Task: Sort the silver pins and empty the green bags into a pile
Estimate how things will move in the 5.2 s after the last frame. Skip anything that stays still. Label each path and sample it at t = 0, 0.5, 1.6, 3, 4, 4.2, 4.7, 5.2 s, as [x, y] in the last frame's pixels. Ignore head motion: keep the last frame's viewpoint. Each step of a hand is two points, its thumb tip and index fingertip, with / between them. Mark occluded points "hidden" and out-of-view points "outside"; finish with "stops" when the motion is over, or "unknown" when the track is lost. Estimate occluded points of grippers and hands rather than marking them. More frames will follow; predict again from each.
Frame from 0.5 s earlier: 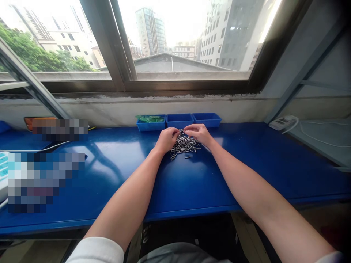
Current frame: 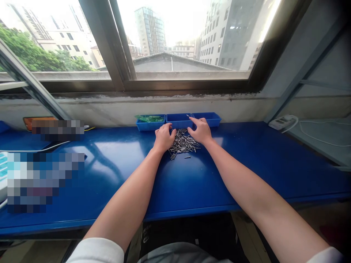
empty blue plastic bin: [180, 120] [180, 120] [180, 119] [190, 116] [185, 118] [179, 114] [176, 114] [177, 118]
left hand: [175, 129]/[173, 124] [175, 133]/[170, 127] [174, 134]/[171, 122] [173, 128]/[178, 127] [169, 126]/[171, 124] [166, 124]/[167, 122] [165, 124]/[165, 122] [161, 126]/[163, 122]
right hand: [189, 128]/[189, 117] [195, 129]/[194, 117] [191, 129]/[188, 124] [184, 134]/[181, 126] [186, 131]/[185, 130] [197, 111]/[197, 109] [195, 114]/[195, 105] [187, 120]/[185, 122]

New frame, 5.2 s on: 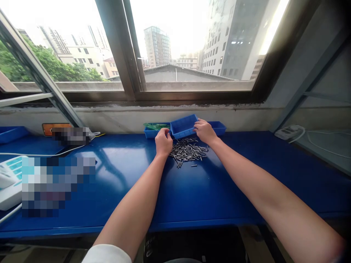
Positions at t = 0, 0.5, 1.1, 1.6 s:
left hand: [169, 134]/[170, 130] [177, 141]/[178, 141] [176, 142]/[176, 146] [173, 141]/[172, 139]
right hand: [194, 129]/[191, 130] [193, 129]/[190, 130] [198, 133]/[198, 128] [191, 137]/[191, 128]

